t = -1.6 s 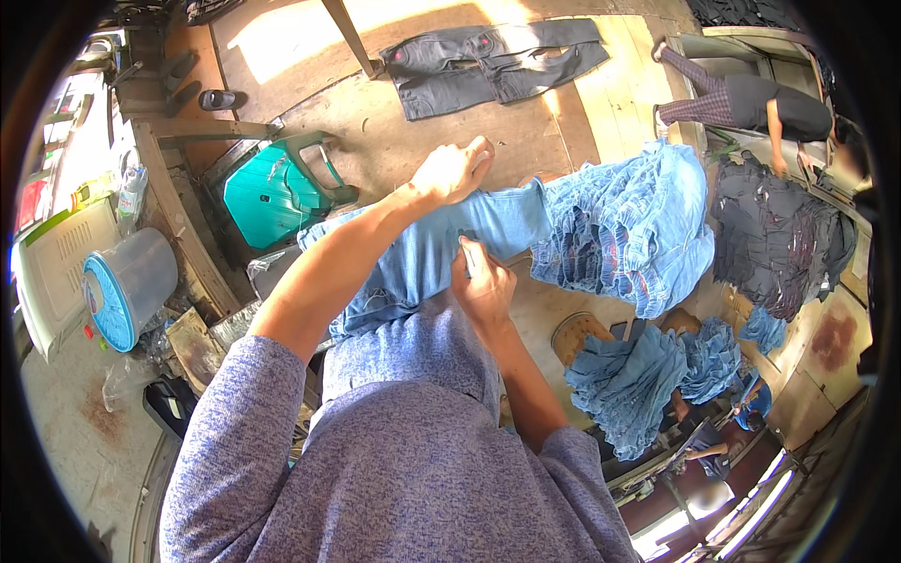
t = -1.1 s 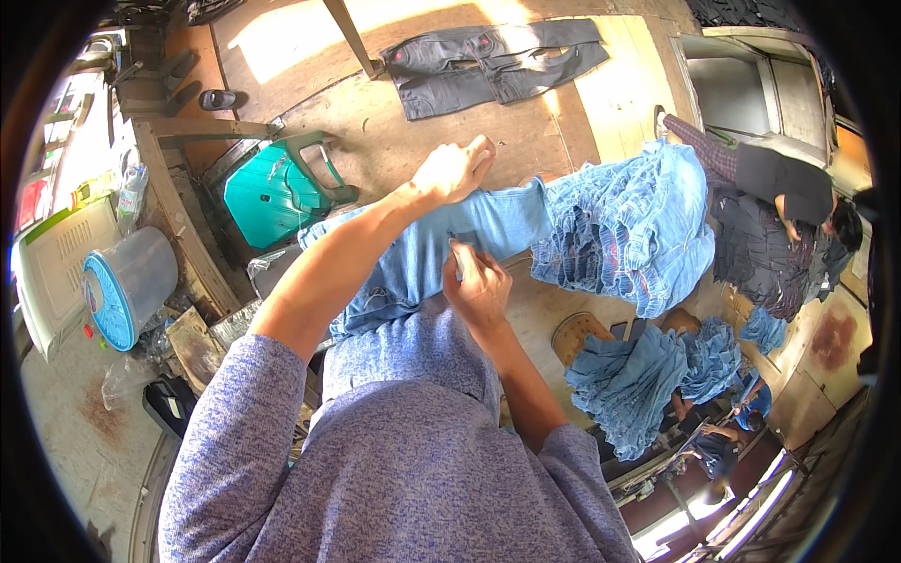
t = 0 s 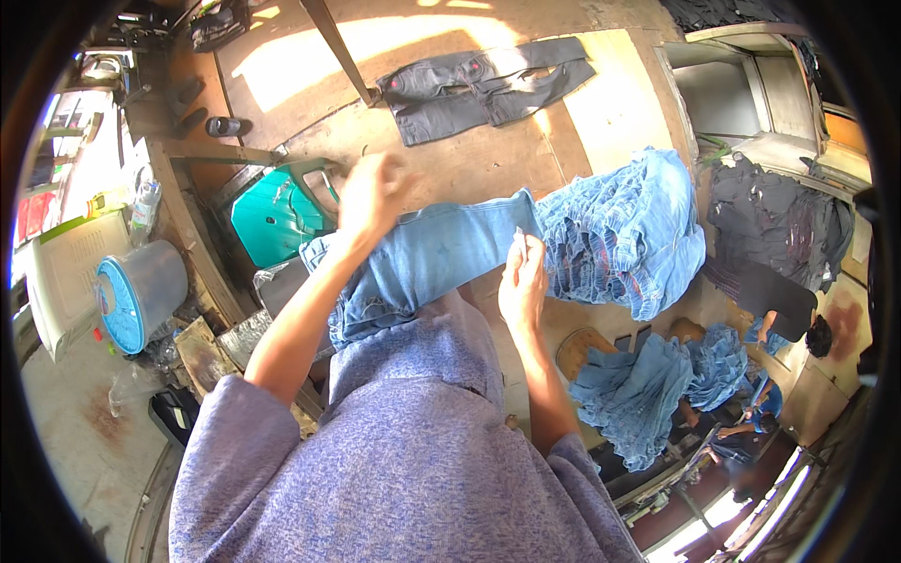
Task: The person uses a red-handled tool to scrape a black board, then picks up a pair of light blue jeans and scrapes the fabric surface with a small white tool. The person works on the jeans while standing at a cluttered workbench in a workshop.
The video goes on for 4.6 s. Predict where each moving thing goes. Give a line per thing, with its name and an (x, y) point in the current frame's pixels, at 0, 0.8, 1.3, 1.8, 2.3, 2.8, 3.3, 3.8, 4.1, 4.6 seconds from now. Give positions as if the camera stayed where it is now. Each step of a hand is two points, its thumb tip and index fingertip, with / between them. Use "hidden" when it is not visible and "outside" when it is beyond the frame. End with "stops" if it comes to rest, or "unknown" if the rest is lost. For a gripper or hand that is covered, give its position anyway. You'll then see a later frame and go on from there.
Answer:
light blue jeans: (422, 258) (422, 266) (410, 261) (403, 260) (403, 261) (398, 257) (390, 259) (391, 260) (390, 262) (398, 268)
small white scraping tool: (521, 242) (522, 250) (445, 279) (440, 273) (440, 272) hidden hidden hidden hidden hidden
left hand: (411, 184)/(391, 171) (386, 280)/(398, 271) (377, 293)/(389, 272) (371, 303)/(382, 278) (369, 303)/(383, 275) (359, 264)/(373, 263) (359, 265)/(367, 260) (371, 274)/(375, 261) (370, 273)/(373, 262) (373, 266)/(387, 261)
right hand: (514, 249)/(517, 237) (515, 254)/(514, 248) (412, 270)/(429, 285) (410, 272)/(427, 280) (409, 272)/(427, 283) (385, 274)/(396, 273) (372, 274)/(381, 272) (390, 281)/(398, 277) (385, 281)/(395, 279) (428, 262)/(438, 264)

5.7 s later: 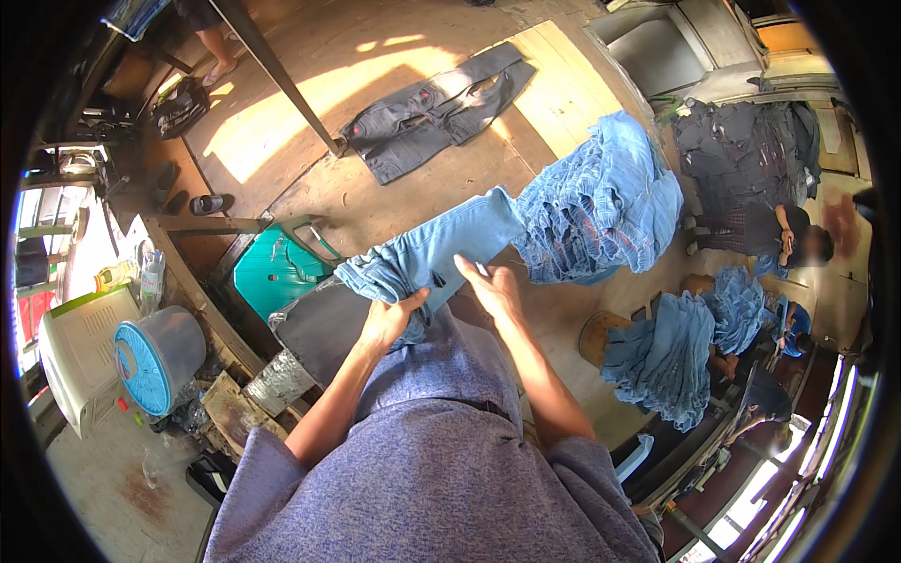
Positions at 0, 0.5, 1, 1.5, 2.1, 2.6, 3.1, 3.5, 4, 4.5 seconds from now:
small white scraping tool: (481, 269) (473, 272) (472, 271) (475, 272) (473, 263) (467, 258) (456, 258) (479, 240) hidden hidden
left hand: (422, 290)/(417, 274) (444, 282)/(439, 272) (440, 280)/(442, 278) (435, 285)/(435, 278) (424, 290)/(419, 279) (427, 291)/(420, 276) (429, 290)/(423, 273) (429, 304)/(434, 282) (420, 316)/(433, 283) (405, 311)/(407, 290)
right hand: (457, 261)/(470, 282) (460, 265)/(466, 285) (460, 264)/(469, 283) (459, 265)/(468, 284) (456, 267)/(468, 275) (446, 277)/(448, 280) (440, 280)/(447, 280) (469, 248)/(481, 251) (472, 261)/(476, 263) (499, 239)/(506, 240)

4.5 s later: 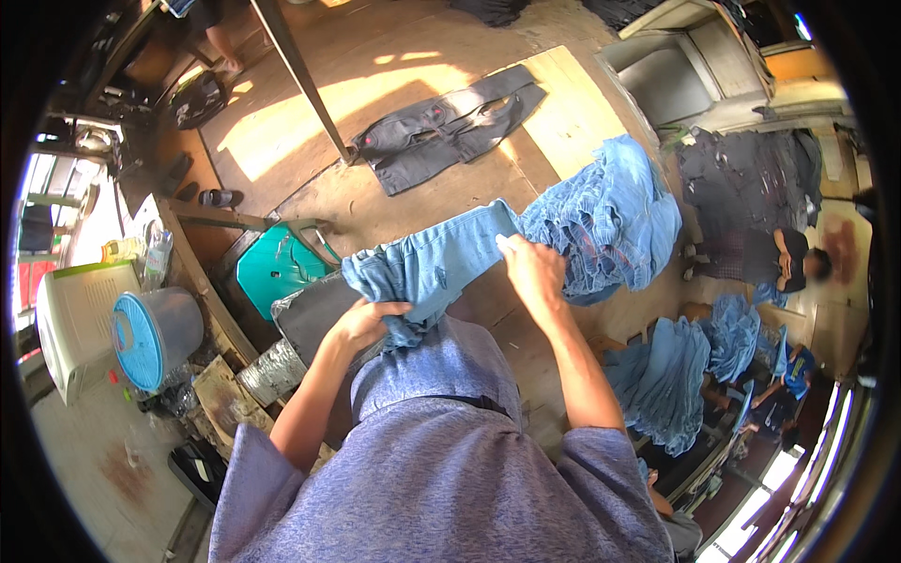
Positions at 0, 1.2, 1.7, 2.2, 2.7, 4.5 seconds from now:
light blue jeans: (428, 269) (426, 274) (419, 274) (473, 232) (474, 203) (406, 212)
small white scraping tool: hidden (463, 202) (537, 218) (578, 171) (504, 267) (567, 413)
left hand: (404, 311)/(407, 291) (438, 323)/(410, 244) (364, 318)/(331, 313) (432, 300)/(418, 304) (442, 204)/(450, 202) (368, 229)/(370, 231)
right hand: (500, 247)/(506, 250) (434, 243)/(449, 207) (517, 211)/(538, 205) (568, 162)/(582, 167) (489, 270)/(503, 259) (567, 412)/(547, 403)

